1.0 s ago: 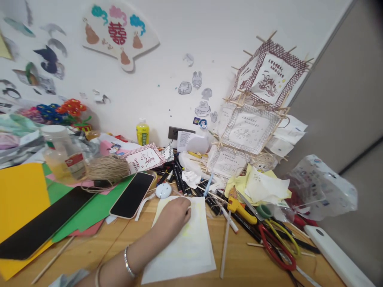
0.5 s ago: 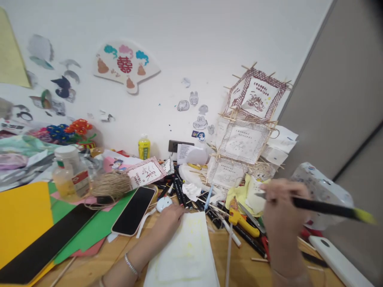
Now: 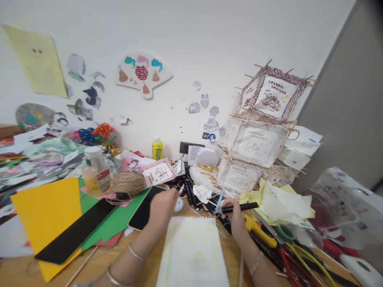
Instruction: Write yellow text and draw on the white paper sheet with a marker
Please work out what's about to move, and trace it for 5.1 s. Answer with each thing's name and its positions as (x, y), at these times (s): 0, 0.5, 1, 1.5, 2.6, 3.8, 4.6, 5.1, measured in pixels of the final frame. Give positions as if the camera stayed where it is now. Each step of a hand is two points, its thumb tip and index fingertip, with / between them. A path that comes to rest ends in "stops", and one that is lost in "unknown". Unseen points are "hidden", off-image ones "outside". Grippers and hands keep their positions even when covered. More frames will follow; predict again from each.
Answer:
large dark smartphone: (81, 230) (81, 230) (81, 230) (81, 230) (103, 229) (107, 235) (108, 234) (99, 238)
left hand: (176, 197)/(173, 202) (166, 204)/(146, 203) (166, 203)/(146, 204) (150, 203)/(134, 208) (114, 222)/(95, 232) (121, 227)/(100, 228) (118, 225)/(108, 221) (111, 226)/(108, 220)
right hand: (234, 198)/(224, 207) (231, 199)/(221, 207) stops

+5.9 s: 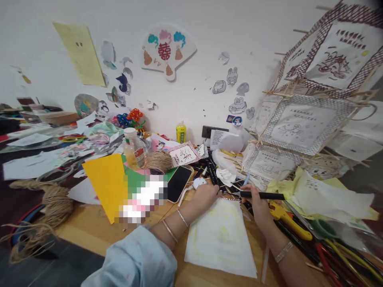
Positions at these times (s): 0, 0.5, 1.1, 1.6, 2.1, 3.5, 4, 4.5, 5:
black marker with yellow end: (261, 195) (244, 207) (238, 209) (241, 210) (241, 211) (237, 217) stops
right hand: (251, 184)/(241, 189) (220, 214)/(223, 217) (216, 214)/(218, 219) (220, 215)/(221, 218) (217, 213)/(221, 212) (216, 216)/(218, 219) stops

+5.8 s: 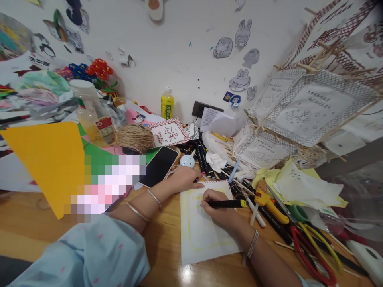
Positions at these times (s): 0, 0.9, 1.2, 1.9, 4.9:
black marker with yellow end: (224, 204) (258, 194) (237, 190) (249, 190) (232, 216)
white sheet with yellow drawing: (209, 222) (209, 222) (207, 225) (210, 210) hidden
small black marker cap: (196, 179) (193, 178) (193, 180) (187, 163) (187, 177)
left hand: (202, 185)/(198, 180) (200, 184)/(196, 180) (200, 186)/(194, 183) (201, 168)/(197, 169) (196, 177)/(193, 178)
right hand: (204, 203)/(207, 207) (228, 183)/(231, 188) (217, 190)/(222, 195) (229, 178)/(230, 174) (230, 193)/(224, 195)

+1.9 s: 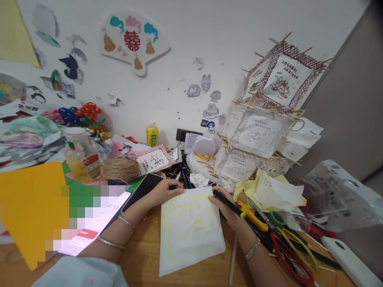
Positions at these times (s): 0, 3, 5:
black marker with yellow end: (229, 204) (214, 233) (238, 196)
white sheet with yellow drawing: (190, 228) hidden (226, 262)
blank white paper sheet: hidden (196, 212) (207, 218)
small black marker cap: (172, 187) (174, 201) (178, 195)
left hand: (185, 191)/(183, 192) (183, 201)/(180, 201) (194, 194)/(191, 193)
right hand: (210, 196)/(211, 192) (211, 210)/(207, 213) (223, 184)/(214, 183)

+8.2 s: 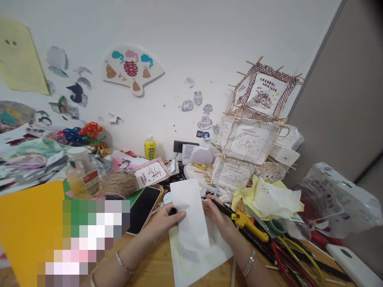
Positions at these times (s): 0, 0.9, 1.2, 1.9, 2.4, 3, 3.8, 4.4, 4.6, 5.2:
black marker with yellow end: (221, 207) (240, 207) (235, 210) (225, 215) (215, 222) (206, 227) (195, 230) (211, 195) (216, 195) (213, 194)
blank white paper sheet: (190, 217) (202, 207) (203, 222) (200, 243) stops
small black marker cap: (173, 211) (170, 205) (170, 212) (172, 216) (185, 230) (185, 233) hidden hidden hidden hidden
left hand: (186, 212)/(187, 207) (185, 204)/(183, 200) (183, 219)/(182, 214) (185, 220)/(176, 224) (197, 234)/(192, 233) (196, 237)/(195, 240) (194, 233)/(191, 236) (183, 209)/(182, 206) (181, 209)/(178, 209) (189, 183)/(189, 178)
right hand: (209, 198)/(208, 198) (222, 196)/(222, 189) unknown

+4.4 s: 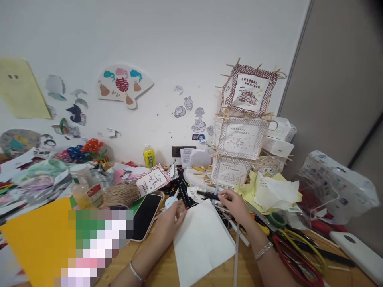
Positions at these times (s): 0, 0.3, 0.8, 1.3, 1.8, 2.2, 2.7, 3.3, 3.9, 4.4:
black marker with orange end: hidden hidden hidden hidden hidden (199, 196) (202, 205) (209, 209) (211, 210) (212, 213)
left hand: (184, 211)/(183, 208) (182, 212)/(180, 212) (190, 186)/(189, 181) (189, 189)/(190, 184) (191, 180)/(192, 175) (197, 200)/(200, 194) (196, 212)/(197, 205) (198, 217)/(202, 213) (201, 221)/(206, 220) (200, 218)/(204, 217)
right hand: (219, 196)/(218, 198) (227, 199)/(220, 195) (221, 200)/(215, 200) (219, 201)/(213, 201) (219, 202)/(212, 203) (213, 196)/(201, 195) (206, 206)/(205, 202) (202, 206)/(200, 212) (203, 208)/(204, 213) (203, 210)/(205, 217)

